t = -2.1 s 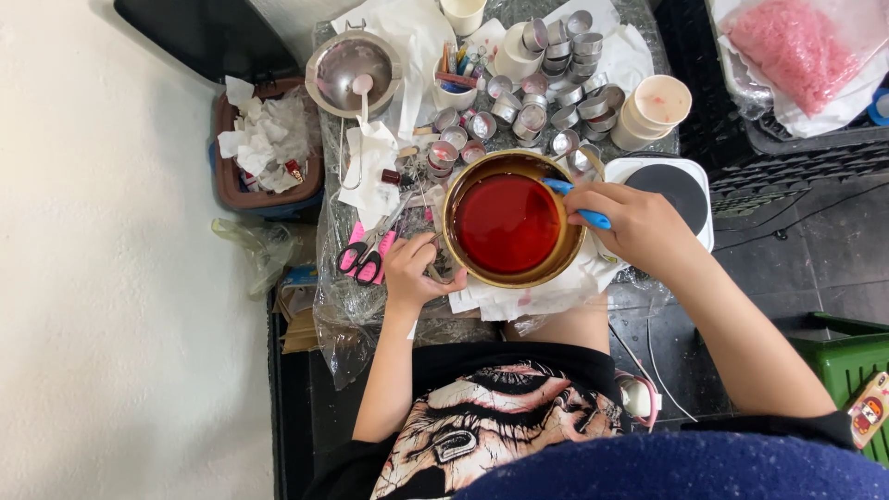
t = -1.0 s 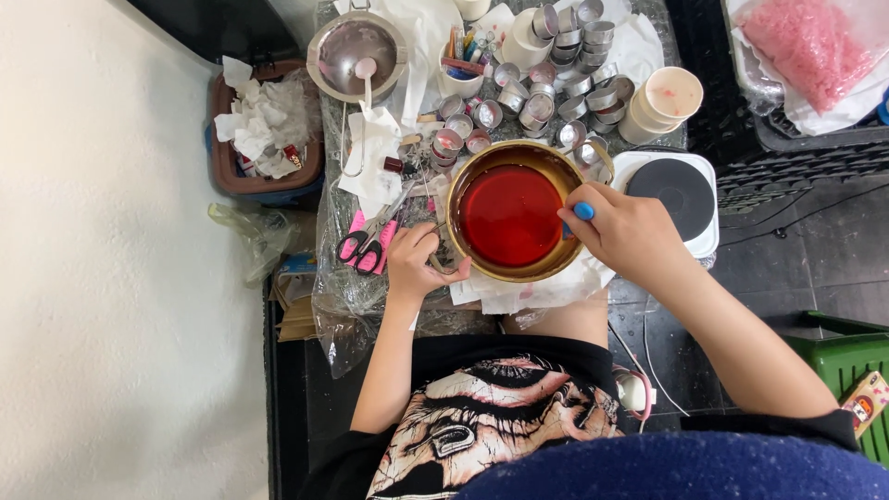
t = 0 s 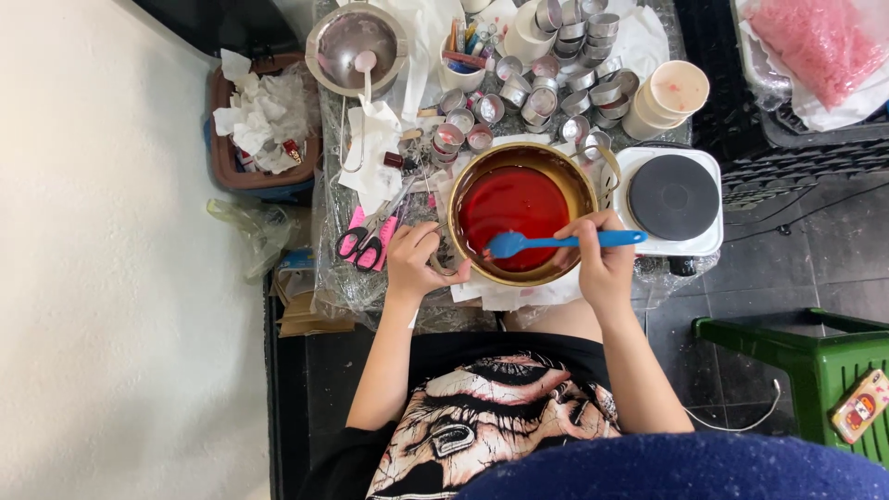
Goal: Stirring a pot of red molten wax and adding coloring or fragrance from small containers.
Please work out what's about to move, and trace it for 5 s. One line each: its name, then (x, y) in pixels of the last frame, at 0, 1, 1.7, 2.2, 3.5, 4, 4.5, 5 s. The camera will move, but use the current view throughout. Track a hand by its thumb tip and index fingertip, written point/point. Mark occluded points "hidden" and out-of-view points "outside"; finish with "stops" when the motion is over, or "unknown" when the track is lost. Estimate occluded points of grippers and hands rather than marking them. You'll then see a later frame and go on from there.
blue silicone spatula: (558, 242) (569, 234) (576, 236) (542, 228) (529, 223) (549, 245) (555, 224) (553, 252)
left hand: (466, 258)/(436, 243) (464, 256)/(434, 250) (437, 239)/(430, 229) (433, 238)/(431, 230) (436, 239)/(433, 230) (438, 236)/(434, 231) (444, 240)/(432, 239) (453, 253)/(432, 251)
right hand: (586, 224)/(579, 231) (589, 232)/(569, 246) (596, 232)/(574, 249) (539, 253)/(543, 250) (530, 260)/(541, 239) (554, 243)/(547, 248) (562, 224)/(558, 229) (563, 241)/(554, 259)

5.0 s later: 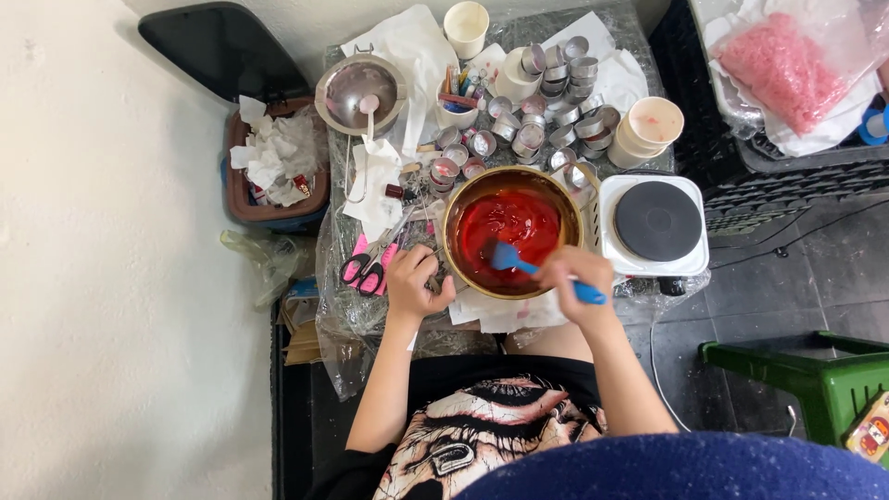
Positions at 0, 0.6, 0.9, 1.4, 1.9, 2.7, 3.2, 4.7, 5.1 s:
blue silicone spatula: (545, 274) (556, 261) (552, 259) (537, 254) (561, 255) (565, 221) (576, 226) (549, 207) (551, 192)
left hand: (451, 276)/(431, 275) (450, 279)/(431, 279) (450, 278)/(432, 278) (452, 278)/(432, 279) (469, 299)/(433, 286) stops
right hand: (554, 262)/(546, 280) (576, 240)/(562, 265) (570, 239)/(557, 262) (542, 255)/(541, 260) (583, 235)/(567, 255) (568, 224)/(573, 221) (578, 226)/(588, 225) (547, 208)/(558, 207) (550, 187)/(561, 186)

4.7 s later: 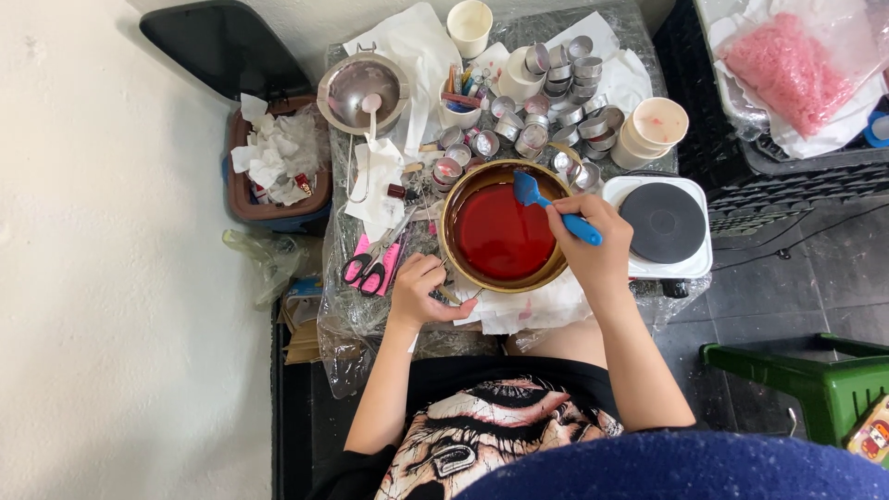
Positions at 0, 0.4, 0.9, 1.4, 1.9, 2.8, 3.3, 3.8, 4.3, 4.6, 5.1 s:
blue silicone spatula: (553, 208) (556, 193) (526, 172) (483, 203) (534, 217) (555, 258) (558, 280) (524, 260) (540, 240) (524, 255) (526, 242)
left hand: (471, 296)/(437, 286) (472, 297)/(438, 287) (472, 299)/(435, 291) (472, 299)/(437, 287) (471, 295)/(437, 284) (463, 297)/(433, 286) (433, 270)/(430, 263) (431, 267)/(432, 263) (431, 267)/(432, 264) (429, 266)/(431, 260) (423, 247)/(428, 237)
right hand: (551, 209)/(562, 208) (554, 188)/(566, 187) (523, 175)/(532, 165) (480, 212)/(479, 199) (529, 233)/(537, 225) (573, 245)/(562, 264) (574, 261)/(563, 283) (532, 255)/(526, 261) (550, 232)/(541, 244) (531, 259)/(526, 263) (516, 288)/(523, 252)

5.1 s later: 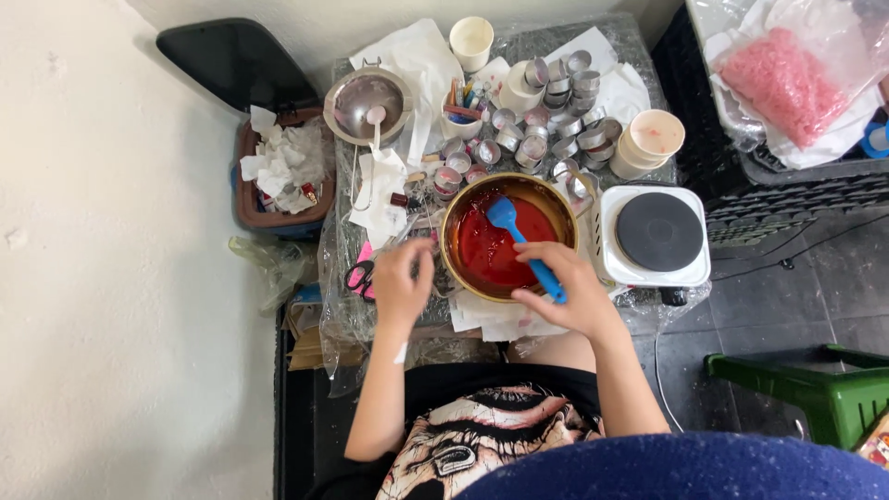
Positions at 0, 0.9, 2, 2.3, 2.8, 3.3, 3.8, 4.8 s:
small dark dropper bottle: (399, 200) (453, 201) (491, 233) (493, 235) (490, 239) (479, 233) (457, 220) (460, 219)
small black bottle cap: (414, 203) (449, 184) (508, 231) (508, 231) (507, 235) (498, 236) (511, 229) (564, 224)
left hand: (425, 253)/(430, 243) (448, 216)/(447, 189) (489, 239)/(490, 224) (493, 244)/(492, 224) (493, 251)/(494, 224) (478, 233)/(482, 228) (459, 218)/(455, 217) (471, 227)/(463, 217)
right hand: (515, 294)/(523, 258) (531, 247)/(531, 229) (524, 242)/(517, 223) (520, 237)/(517, 224) (516, 236)/(512, 223) (510, 251)/(512, 238) (511, 239)/(513, 221) (561, 234)/(576, 218)

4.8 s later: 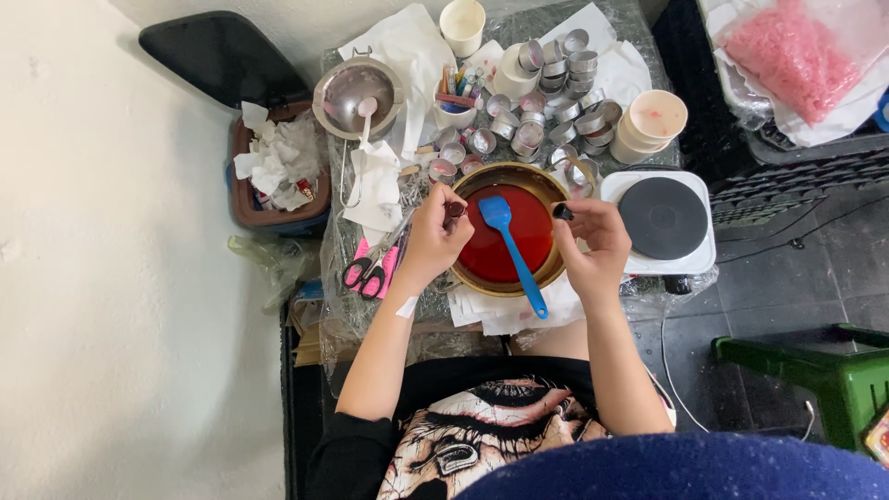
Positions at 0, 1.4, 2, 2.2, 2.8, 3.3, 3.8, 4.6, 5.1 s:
small dark dropper bottle: (454, 210) (457, 206) (522, 204) (527, 200) (494, 198) (488, 213) (490, 226) (485, 236) (484, 242)
small black bottle cap: (561, 211) (553, 217) (586, 213) (587, 212) (545, 216) (533, 221) (509, 226) (498, 234) (495, 238)
left hand: (466, 217)/(457, 207) (468, 213)/(462, 206) (534, 215)/(524, 199) (539, 208)/(528, 193) (493, 198)/(491, 188) (473, 210)/(480, 206) (485, 229)/(488, 222) (486, 248)/(481, 231) (481, 254)/(476, 242)
right hand: (558, 221)/(573, 204) (550, 228)/(563, 209) (581, 222)/(599, 207) (583, 222)/(601, 209) (545, 229)/(553, 210) (532, 234)/(539, 213) (515, 235)/(517, 216) (501, 231)/(504, 228) (498, 230)/(505, 238)

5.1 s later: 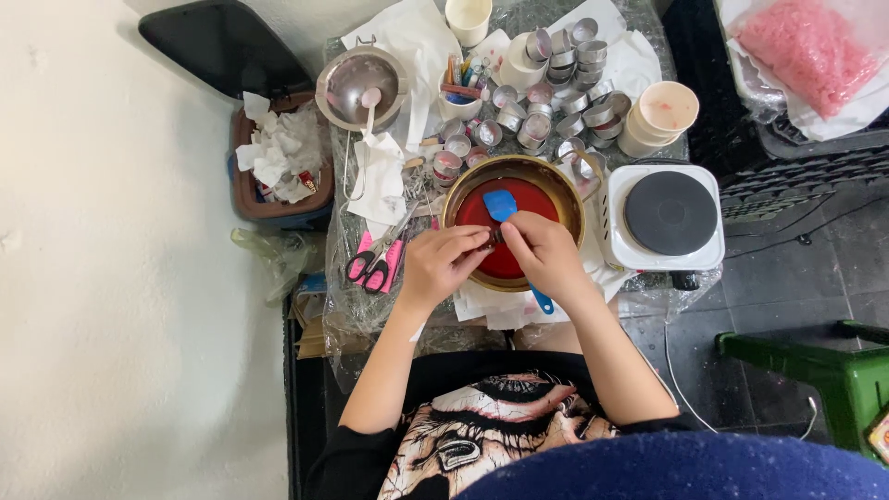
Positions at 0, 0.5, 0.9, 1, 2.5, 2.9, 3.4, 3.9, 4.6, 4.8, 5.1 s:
blue silicone spatula: (520, 249) (520, 249) (533, 228) (536, 220) (567, 230) (556, 237) (587, 238) (572, 254) (553, 234) (558, 258) (579, 257)
small dark dropper bottle: (490, 237) (402, 191) (407, 181) stops
small black bottle cap: (501, 233) (407, 180) (408, 169) stops
left hand: (487, 250)/(483, 238) (408, 196)/(397, 184) (424, 219)/(422, 204) (442, 250)/(424, 224) (426, 235)/(427, 205) stops
right hand: (505, 226)/(512, 234) (569, 276)/(539, 254) (551, 265)/(543, 253) (559, 243)/(559, 242) (603, 230)/(586, 249) (592, 227)/(580, 248) (651, 220)/(620, 252) (622, 234)/(597, 261) (591, 222)/(574, 245) (603, 241)/(584, 267) (623, 240)/(604, 267)

